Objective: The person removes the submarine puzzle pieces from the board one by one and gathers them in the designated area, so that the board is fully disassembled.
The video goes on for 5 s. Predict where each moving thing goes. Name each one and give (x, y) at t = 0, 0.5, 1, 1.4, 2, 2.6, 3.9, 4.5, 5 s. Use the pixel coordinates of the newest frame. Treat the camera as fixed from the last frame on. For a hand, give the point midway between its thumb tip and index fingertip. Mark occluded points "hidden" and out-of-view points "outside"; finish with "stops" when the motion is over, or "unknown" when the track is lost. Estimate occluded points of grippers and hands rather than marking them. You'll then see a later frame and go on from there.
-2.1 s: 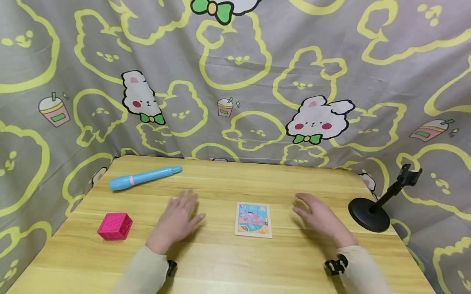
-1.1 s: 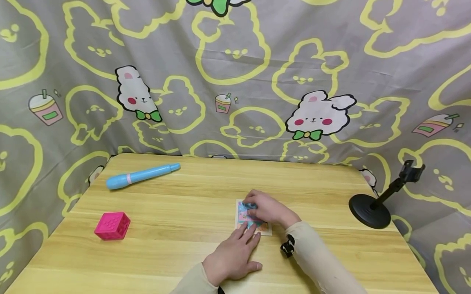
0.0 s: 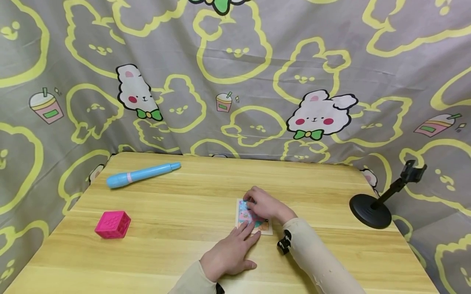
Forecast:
blue patterned corner puzzle piece: (244, 206) (244, 204) (259, 198) (283, 188) (280, 184) stops
blue edge puzzle piece: (253, 206) (253, 206) (253, 206) (253, 206) (253, 206) (253, 206) (252, 205) (252, 204) (278, 192)
right hand: (246, 203) (244, 203) (260, 193) (285, 184) (282, 181) (282, 177) (250, 208) (253, 203) (281, 189)

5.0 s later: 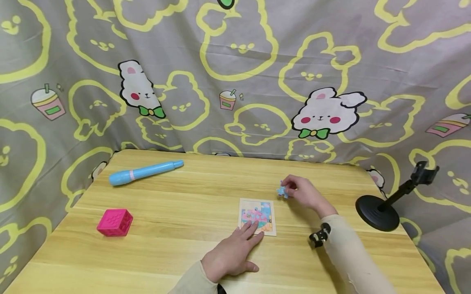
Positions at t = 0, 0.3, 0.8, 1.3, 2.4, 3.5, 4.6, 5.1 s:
blue edge puzzle piece: (282, 192) (302, 190) stops
light blue corner puzzle piece: (266, 207) (266, 207) (266, 207) (266, 207) (265, 210) (267, 205) (320, 190) (324, 191)
right hand: (285, 190) (305, 188) (305, 184) (305, 183) (263, 211) (267, 202) (320, 185) (326, 186)

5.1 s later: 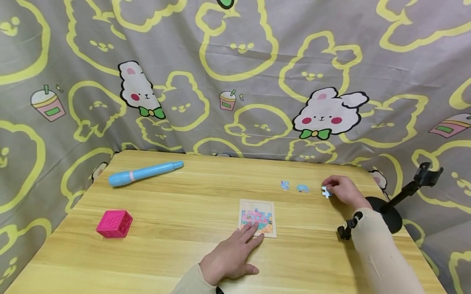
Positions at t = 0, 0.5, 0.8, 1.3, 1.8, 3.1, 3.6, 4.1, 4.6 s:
pink and blue edge puzzle piece: (247, 216) (247, 216) (247, 216) (247, 216) (247, 215) (266, 205) (285, 201) (284, 200) hidden
right hand: (328, 187) (324, 181) (299, 184) (258, 206) (250, 211) (268, 201) (287, 199) (286, 197) (267, 204)

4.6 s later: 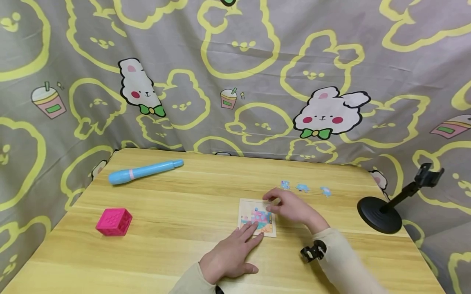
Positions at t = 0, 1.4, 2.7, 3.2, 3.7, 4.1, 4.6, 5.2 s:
pink puzzle piece: (258, 216) (258, 213) (302, 203) (306, 204) stops
right hand: (267, 204) (258, 211) (303, 198) (308, 201) (306, 199) (283, 205) (267, 214) (264, 217)

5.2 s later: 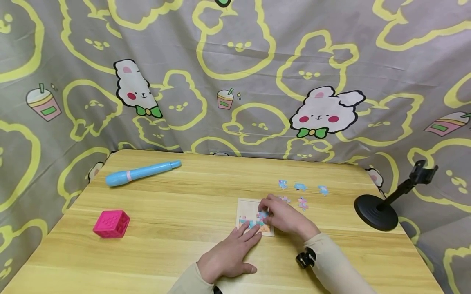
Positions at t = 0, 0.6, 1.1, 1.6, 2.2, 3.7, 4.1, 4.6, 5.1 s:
blue and pink edge puzzle piece: (263, 216) (263, 215) (264, 216) (276, 210) (319, 204) (321, 205) (325, 205) stops
right hand: (262, 217) (262, 215) (264, 213) (277, 206) (318, 201) (317, 197) (278, 208) (257, 219) (257, 219)

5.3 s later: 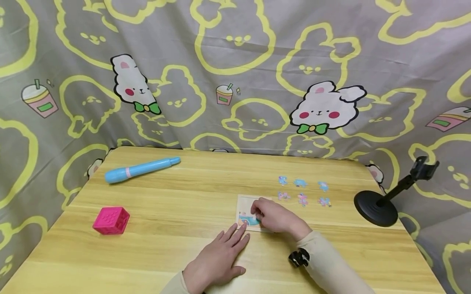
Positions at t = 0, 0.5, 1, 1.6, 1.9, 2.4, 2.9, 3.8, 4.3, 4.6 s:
orange and teal corner puzzle piece: (244, 220) (244, 220) (243, 219) (243, 219) (243, 219) (259, 214) (286, 217) hidden hidden hidden
right hand: (256, 216) (247, 217) (244, 216) (244, 215) (244, 216) (259, 209) (287, 212) (272, 211) (254, 225) (255, 225)

